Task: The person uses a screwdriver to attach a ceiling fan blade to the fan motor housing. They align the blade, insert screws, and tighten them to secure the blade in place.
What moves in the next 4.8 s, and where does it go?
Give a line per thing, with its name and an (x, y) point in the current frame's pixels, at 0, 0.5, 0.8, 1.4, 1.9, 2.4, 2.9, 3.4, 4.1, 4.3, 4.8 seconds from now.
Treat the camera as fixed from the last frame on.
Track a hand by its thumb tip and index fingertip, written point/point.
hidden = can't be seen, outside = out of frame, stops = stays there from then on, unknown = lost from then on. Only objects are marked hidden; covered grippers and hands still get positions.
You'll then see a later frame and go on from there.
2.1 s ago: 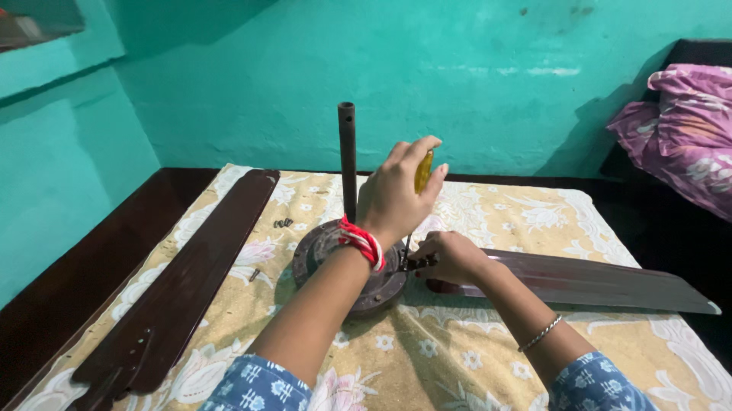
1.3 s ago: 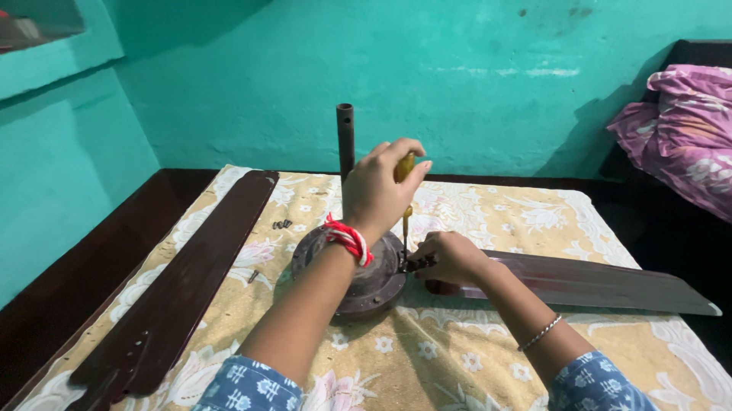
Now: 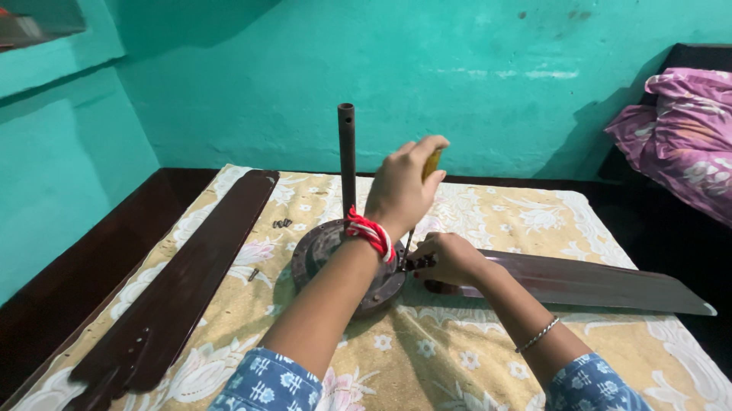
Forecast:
yellow-handled screwdriver: (423, 188) (421, 193) (427, 191) (427, 193) (420, 193) (426, 191) (426, 200) (419, 208) stops
dark brown fan blade: (566, 282) (562, 278) (559, 278) (558, 279) (554, 281) (559, 276) (583, 248) stops
left hand: (446, 172)/(447, 141) (449, 174)/(441, 146) (445, 173)/(453, 142) (445, 173)/(458, 145) (438, 172)/(446, 142) (440, 179)/(451, 145) (451, 176)/(455, 149) (437, 166)/(437, 144) (445, 168)/(439, 144) (445, 151)/(445, 136) (441, 154)/(454, 135)
right hand: (421, 278)/(410, 260) (419, 278)/(411, 254) (430, 304)/(412, 250) (436, 280)/(440, 241) (533, 275)/(615, 292) (507, 274)/(509, 274) (511, 253)/(521, 250) stops

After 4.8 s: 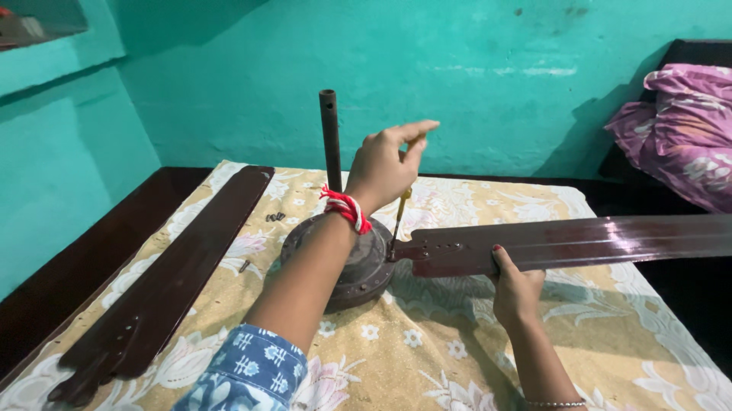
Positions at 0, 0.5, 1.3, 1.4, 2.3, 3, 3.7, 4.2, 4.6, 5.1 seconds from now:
yellow-handled screwdriver: (405, 193) (410, 179) (408, 179) (404, 180) (411, 176) (415, 166) (400, 180) (399, 189) (395, 185) (393, 188)
dark brown fan blade: (568, 243) (566, 246) (565, 244) (565, 245) (563, 244) (565, 244) (566, 242) (565, 247) (567, 245) (547, 261)
left hand: (427, 141)/(439, 122) (433, 143)/(435, 125) (434, 140)/(433, 117) (421, 148)/(418, 132) (434, 160)/(431, 124) (431, 152)/(427, 126) (414, 156)/(417, 119) (422, 172)/(406, 143) (416, 159)/(401, 131) (411, 163)/(403, 134)
right hand: (499, 249)/(509, 242) (495, 250)/(501, 246) (499, 250)/(503, 246) (499, 249)/(503, 246) (500, 250)/(502, 247) (498, 248)/(501, 246) (502, 248)/(504, 245) (504, 250)/(508, 249) (502, 250)/(507, 248) (494, 260)/(491, 266)

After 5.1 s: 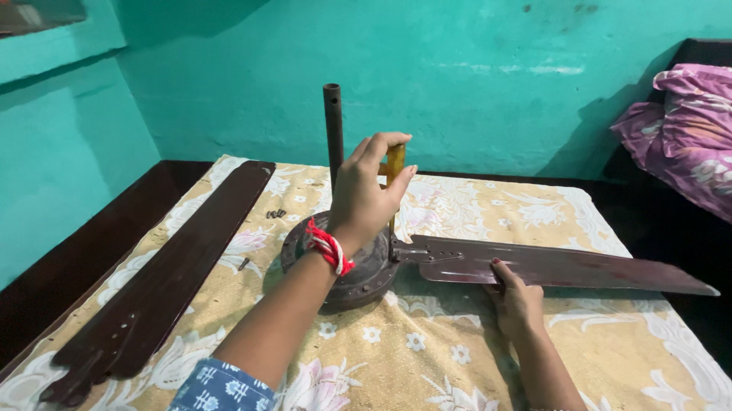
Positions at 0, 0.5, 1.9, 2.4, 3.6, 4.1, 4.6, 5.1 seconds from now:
yellow-handled screwdriver: (393, 192) (391, 196) (381, 292) hidden (370, 308) stops
left hand: (413, 166)/(405, 136) (409, 167)/(397, 136) (383, 297)/(359, 288) (394, 276)/(386, 269) (403, 256)/(400, 251) (391, 238)/(400, 235) (358, 204)/(360, 190) (283, 194)/(282, 185)
right hand: (497, 264)/(494, 270) (497, 263)/(504, 267) (406, 284)/(402, 260) (399, 290)/(404, 252) (411, 276)/(398, 237) (404, 281)/(399, 234) (374, 254)/(384, 214) (293, 209)/(278, 167)

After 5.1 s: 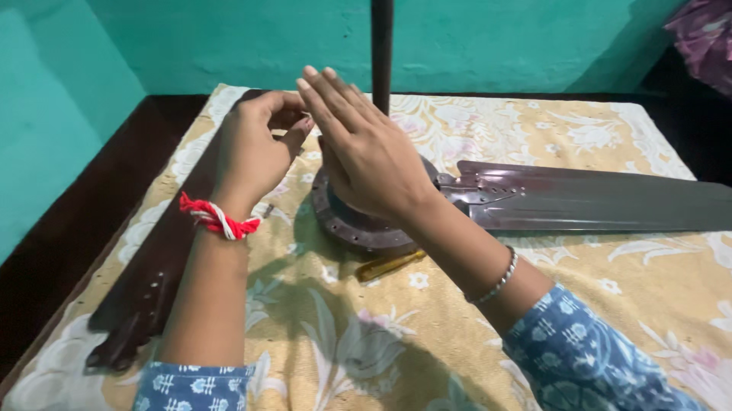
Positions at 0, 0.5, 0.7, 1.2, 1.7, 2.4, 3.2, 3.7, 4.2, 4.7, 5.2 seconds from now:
small dark screw: hidden hidden hidden (250, 192) (260, 202) (260, 204) hidden hidden hidden (263, 216) (263, 216)
left hand: (310, 122)/(307, 110) (257, 161)/(255, 150) (254, 180)/(252, 167) (257, 199)/(257, 186) (254, 201)/(256, 194) (252, 191)/(258, 183) (276, 187)/(259, 168) (282, 180)/(268, 157) (310, 31)/outside (490, 62)/outside (465, 156)/(441, 139)
right hand: (329, 139)/(306, 82) (277, 179)/(260, 135) (281, 200)/(269, 165) (296, 201)/(282, 200) (296, 203)/(281, 202) (293, 203)/(280, 199) (282, 200)/(276, 167) (329, 229)/(308, 183) (452, 211)/(445, 143) (500, 207)/(515, 163) (494, 211)/(508, 167)

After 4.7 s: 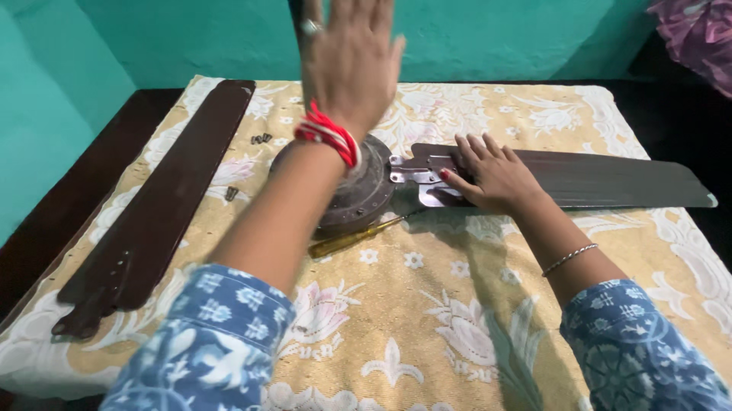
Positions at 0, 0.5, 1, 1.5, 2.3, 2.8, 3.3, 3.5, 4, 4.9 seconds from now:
dark brown fan blade: (555, 179) (555, 179) (554, 189) (549, 192) (548, 179) (569, 123) (548, 5) outside outside outside
left hand: (408, 34)/outside (409, 129)/(389, 115) (411, 141)/(393, 149) (413, 139)/(396, 141) (471, 153)/(442, 157) (497, 111)/(455, 109) (477, 28)/(420, 38) outside/(394, 21) outside (6, 10)/(14, 49)
right hand: (445, 178)/(461, 137) (438, 182)/(455, 141) (456, 156)/(454, 138) (550, 161)/(627, 152) (525, 158)/(520, 155) (546, 117)/(543, 116) (538, 15)/(537, 18) outside outside (65, 1)/outside

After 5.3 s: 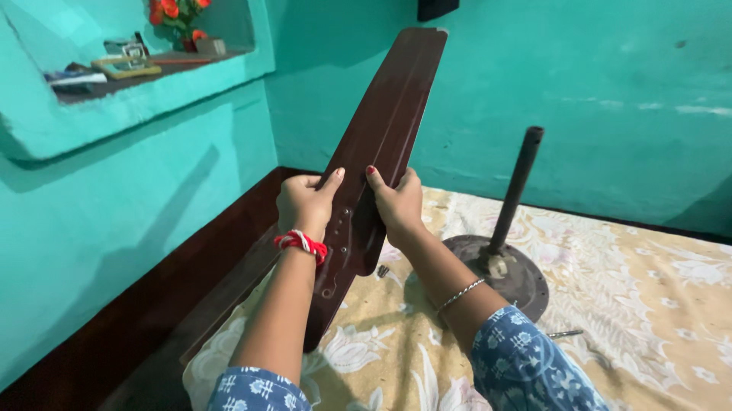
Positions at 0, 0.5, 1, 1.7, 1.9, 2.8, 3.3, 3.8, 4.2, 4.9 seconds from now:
dark brown fan blade: (380, 143) (353, 182) (349, 219) (341, 228) (345, 229) (348, 229) (344, 233) (346, 234) (375, 257) (375, 257)
left hand: (343, 172)/(328, 187) (323, 210)/(310, 222) (321, 240)/(305, 249) (308, 250)/(293, 259) (308, 248)/(297, 256) (321, 255)/(301, 249) (323, 255)/(321, 244) (329, 256)/(320, 244) (378, 208)/(357, 186) (526, 157)/(501, 118)
right hand: (369, 168)/(384, 171) (346, 213)/(357, 216) (342, 243)/(353, 249) (341, 258)/(361, 249) (342, 258)/(362, 247) (342, 262)/(360, 252) (339, 263)/(354, 250) (358, 228)/(372, 204) (414, 204)/(428, 171) (541, 178)/(547, 125)

